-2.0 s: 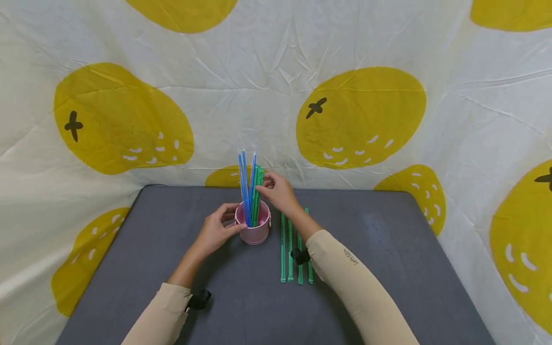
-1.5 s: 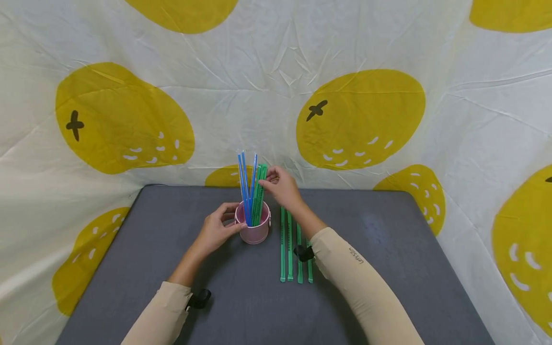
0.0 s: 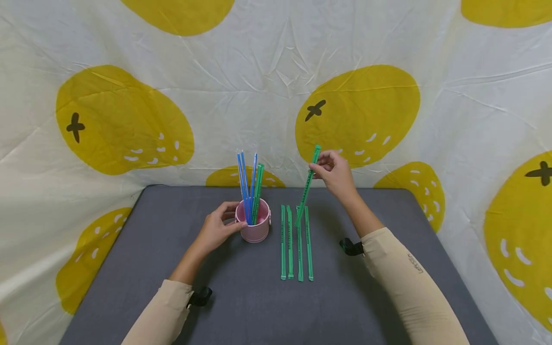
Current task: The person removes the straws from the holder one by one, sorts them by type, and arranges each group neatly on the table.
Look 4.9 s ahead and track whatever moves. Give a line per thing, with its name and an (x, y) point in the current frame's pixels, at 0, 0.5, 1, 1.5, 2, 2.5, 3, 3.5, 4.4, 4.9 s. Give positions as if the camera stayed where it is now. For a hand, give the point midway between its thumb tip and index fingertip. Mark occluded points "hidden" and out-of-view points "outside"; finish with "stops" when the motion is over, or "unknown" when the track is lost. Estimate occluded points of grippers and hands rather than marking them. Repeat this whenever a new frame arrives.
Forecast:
green wrapped straw: (308, 186) (318, 209) (319, 233) (318, 241) stops
right hand: (318, 162) (326, 184) (325, 206) (322, 216) (321, 219) (321, 220) (315, 203) (284, 190) (266, 180) (268, 178)

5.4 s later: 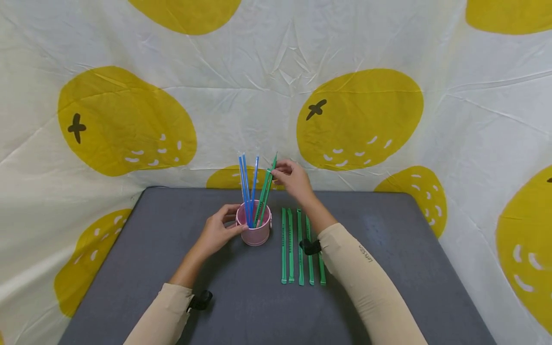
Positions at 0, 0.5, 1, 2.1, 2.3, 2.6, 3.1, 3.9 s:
green wrapped straw: (268, 187) (281, 171) (303, 165) (332, 211) (331, 220) (331, 231) (330, 240) (329, 243)
right hand: (278, 168) (291, 150) (312, 144) (337, 188) (337, 197) (336, 207) (333, 216) (332, 222)

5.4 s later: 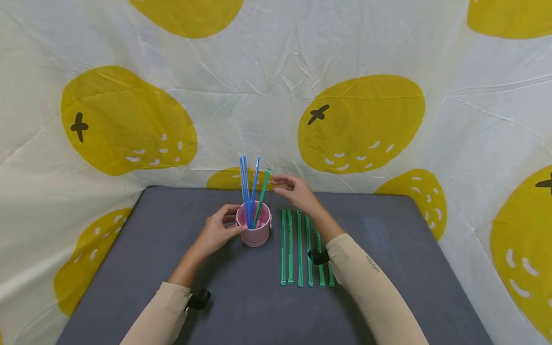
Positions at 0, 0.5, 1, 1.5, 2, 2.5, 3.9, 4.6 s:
green wrapped straw: (262, 197) (262, 197) (263, 195) (267, 188) (276, 172) (295, 166) (341, 235) (339, 250)
right hand: (279, 184) (269, 183) (269, 180) (275, 167) (285, 148) (306, 142) (346, 206) (343, 223)

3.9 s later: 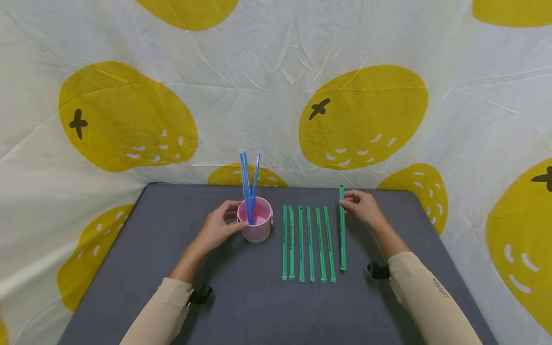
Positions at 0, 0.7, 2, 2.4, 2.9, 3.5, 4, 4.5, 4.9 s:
green wrapped straw: (342, 228) (341, 243) stops
blue straw in clear wrapper: (254, 187) (254, 187) (254, 187) (254, 187) (254, 187) (255, 186) (260, 187) (271, 177) (289, 165)
right hand: (347, 199) (344, 217) (335, 208) (307, 195) (275, 182) (260, 177) (264, 173) (278, 160) (300, 147)

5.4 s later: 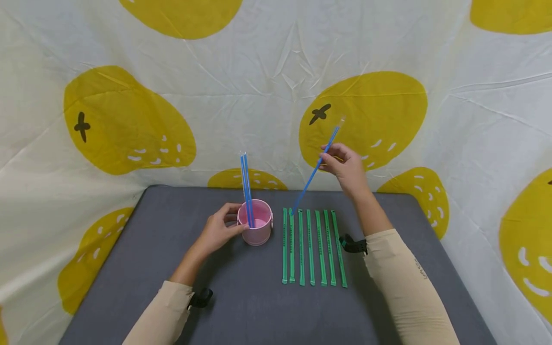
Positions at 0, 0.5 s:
blue straw in clear wrapper: (317, 167) (337, 184)
right hand: (326, 153) (344, 167)

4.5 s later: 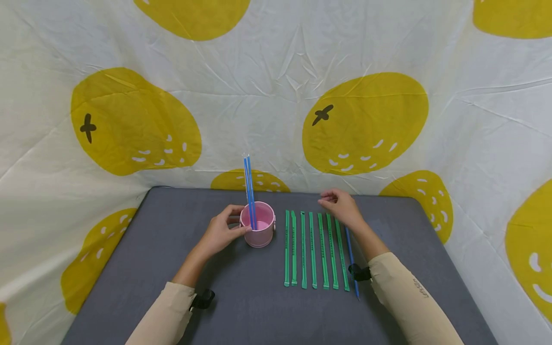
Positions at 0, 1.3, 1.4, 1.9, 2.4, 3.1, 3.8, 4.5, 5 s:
blue straw in clear wrapper: (252, 192) (252, 192) (251, 192) (255, 190) (264, 183) (291, 159) (340, 167) (364, 210) (368, 237)
right hand: (326, 199) (255, 184) (254, 184) (256, 179) (265, 166) (294, 138) (345, 151) (370, 185) (369, 213)

